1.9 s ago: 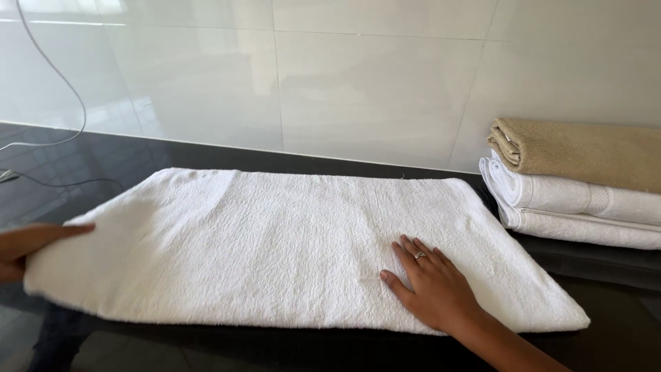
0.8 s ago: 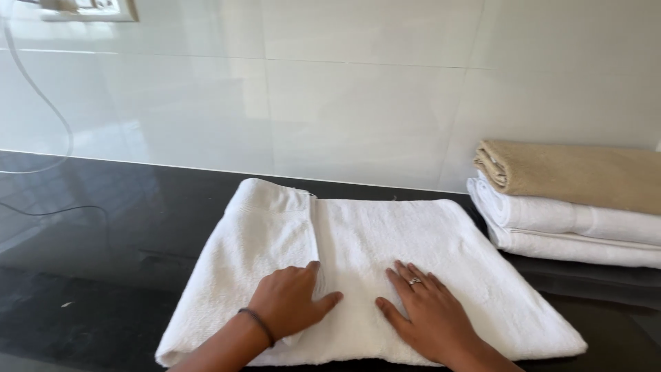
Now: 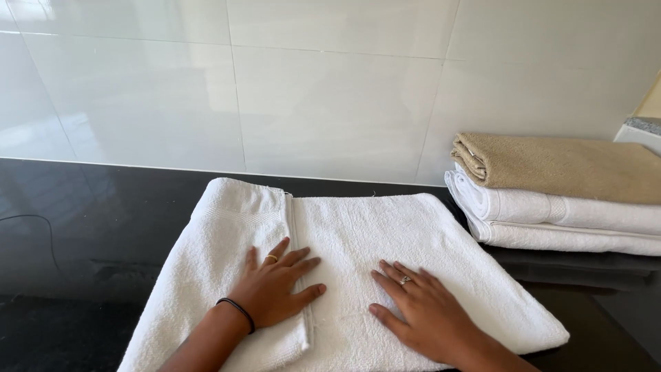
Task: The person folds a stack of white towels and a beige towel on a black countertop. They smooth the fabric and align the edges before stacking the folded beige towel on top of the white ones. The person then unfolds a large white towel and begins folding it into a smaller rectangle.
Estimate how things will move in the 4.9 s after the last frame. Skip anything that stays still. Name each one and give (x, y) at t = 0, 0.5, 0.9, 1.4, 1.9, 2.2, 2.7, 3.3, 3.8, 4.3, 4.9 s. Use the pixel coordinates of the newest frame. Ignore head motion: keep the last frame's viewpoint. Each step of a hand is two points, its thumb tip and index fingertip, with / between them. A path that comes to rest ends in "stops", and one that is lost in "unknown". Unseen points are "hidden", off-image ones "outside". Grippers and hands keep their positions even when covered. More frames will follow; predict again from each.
large white towel: (336, 281) (341, 279) (341, 279) (336, 282) (340, 283) (345, 282) (307, 279) (310, 277) (307, 282) (322, 288) (317, 278)
left hand: (327, 289)/(321, 261) (323, 288)/(309, 266) (328, 289)/(319, 266) (324, 292)/(327, 267) (335, 297)/(330, 268) (337, 296)/(333, 269) (336, 296)/(331, 269) (329, 301)/(326, 275) (295, 280)/(293, 247) (245, 254)/(240, 253) (310, 224)/(279, 202)
right hand: (376, 307)/(378, 271) (489, 261)/(501, 251) (534, 266)/(542, 271) (570, 290)/(576, 273) (584, 328)/(588, 321) (578, 320)/(563, 307) (419, 329)/(404, 290) (359, 365)/(354, 334) (404, 258)/(418, 238) (425, 259)/(438, 237) (303, 337)/(320, 318)

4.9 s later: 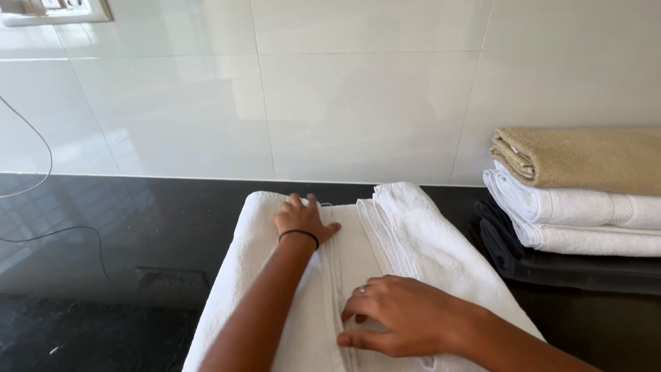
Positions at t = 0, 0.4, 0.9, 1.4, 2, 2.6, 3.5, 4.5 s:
large white towel: (349, 284) (345, 277) (336, 278) (338, 279) (332, 276) (332, 271) (328, 277) (330, 279)
left hand: (339, 228)/(308, 206) (318, 221)/(310, 208) (303, 206)/(293, 206) (321, 216)/(318, 211) (363, 226)/(352, 223) (359, 236)/(372, 231) (346, 239)/(368, 204) (348, 232)/(370, 221)
right hand: (341, 347)/(356, 326) (319, 323)/(339, 316) (317, 325)/(292, 303) (327, 314)/(301, 295) (383, 283)/(370, 279) (395, 271)/(390, 259) (386, 289)/(382, 269) (393, 271)/(390, 269)

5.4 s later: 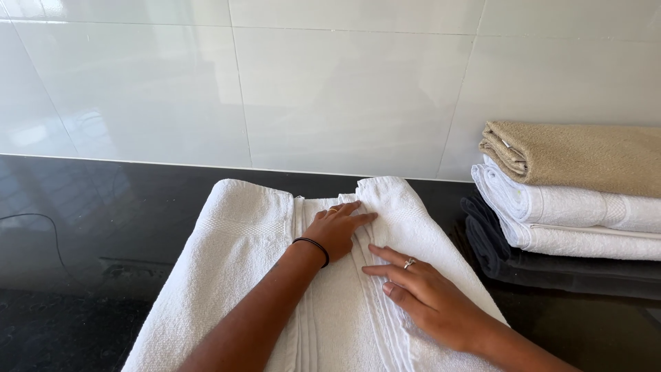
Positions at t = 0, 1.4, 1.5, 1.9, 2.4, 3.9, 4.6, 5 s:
left hand: (345, 236)/(374, 216) (264, 191)/(291, 183) (275, 197)/(299, 188) (317, 218)/(313, 208) (322, 219)/(315, 208) (323, 222)/(325, 204) (347, 238)/(379, 224) (355, 241)/(387, 212)
right hand: (385, 288)/(367, 272) (398, 268)/(393, 245) (385, 287)/(378, 272) outside/(325, 353) outside (383, 319)/(376, 267) (399, 305)/(377, 284) (394, 309)/(377, 290)

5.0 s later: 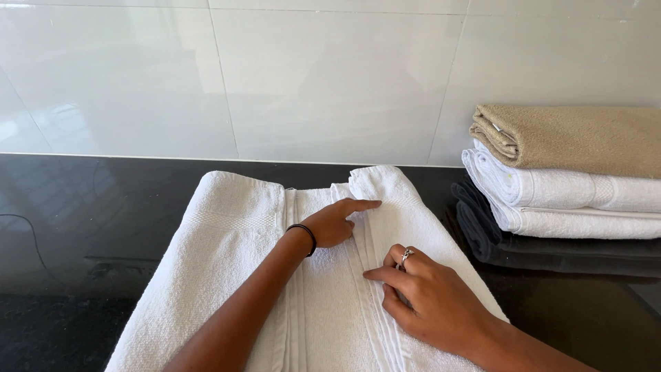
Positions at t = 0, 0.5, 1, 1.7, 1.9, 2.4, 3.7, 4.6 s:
large white towel: (315, 276) (315, 275) (317, 275) (316, 275) (325, 274) (337, 270) (385, 312) (384, 313)
left hand: (346, 229)/(377, 199) (342, 230)/(372, 212) (342, 231)/(369, 203) (331, 222)/(366, 206) (330, 225)/(364, 205) (315, 223)/(329, 205) (271, 316)/(253, 308) (217, 323)/(229, 315)
right hand: (387, 295)/(369, 276) (389, 297)/(378, 290) (406, 289)/(377, 292) (388, 313)/(381, 297) outside/(353, 344) (475, 291)/(441, 283) (519, 295)/(510, 271) (545, 306)/(515, 267)

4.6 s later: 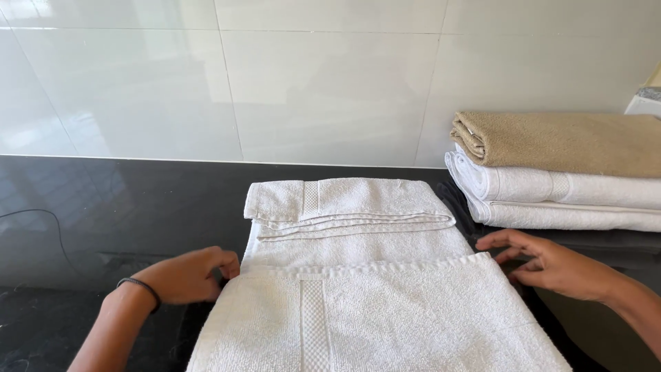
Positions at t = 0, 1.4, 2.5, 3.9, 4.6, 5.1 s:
large white towel: (364, 279) (368, 280) (321, 273) (305, 269) (312, 271) (307, 271)
left hand: (224, 286)/(234, 281) (251, 322)/(271, 287) (326, 275)/(327, 255) (394, 287)/(393, 241) (343, 242)/(349, 215) (332, 231)/(345, 213)
right hand: (498, 272)/(477, 243) (508, 348)/(484, 289) (388, 370)/(369, 350) (440, 267)/(420, 257) (437, 313)/(414, 285) (436, 309)/(423, 275)

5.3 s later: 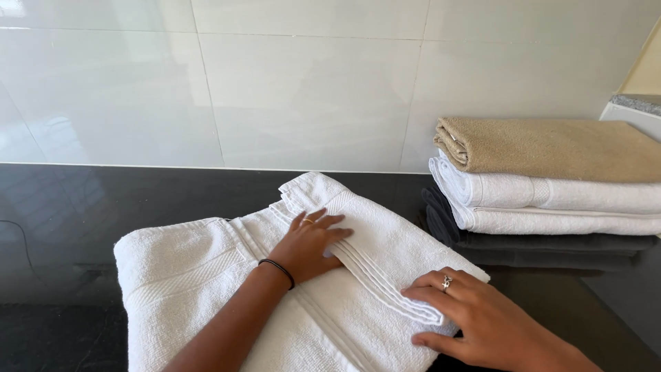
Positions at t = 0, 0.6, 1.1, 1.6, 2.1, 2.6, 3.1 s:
left hand: (343, 261)/(350, 230) (366, 283)/(366, 246) (363, 284)/(366, 245) (331, 254)/(356, 237) (303, 236)/(322, 213) (307, 227)/(322, 214) (304, 220)/(321, 213)
right hand: (416, 339)/(405, 293) (439, 313)/(433, 306) (600, 267)/(592, 216) (411, 342)/(392, 279) (422, 309)/(399, 267) (435, 305)/(399, 272) (411, 329)/(392, 295)

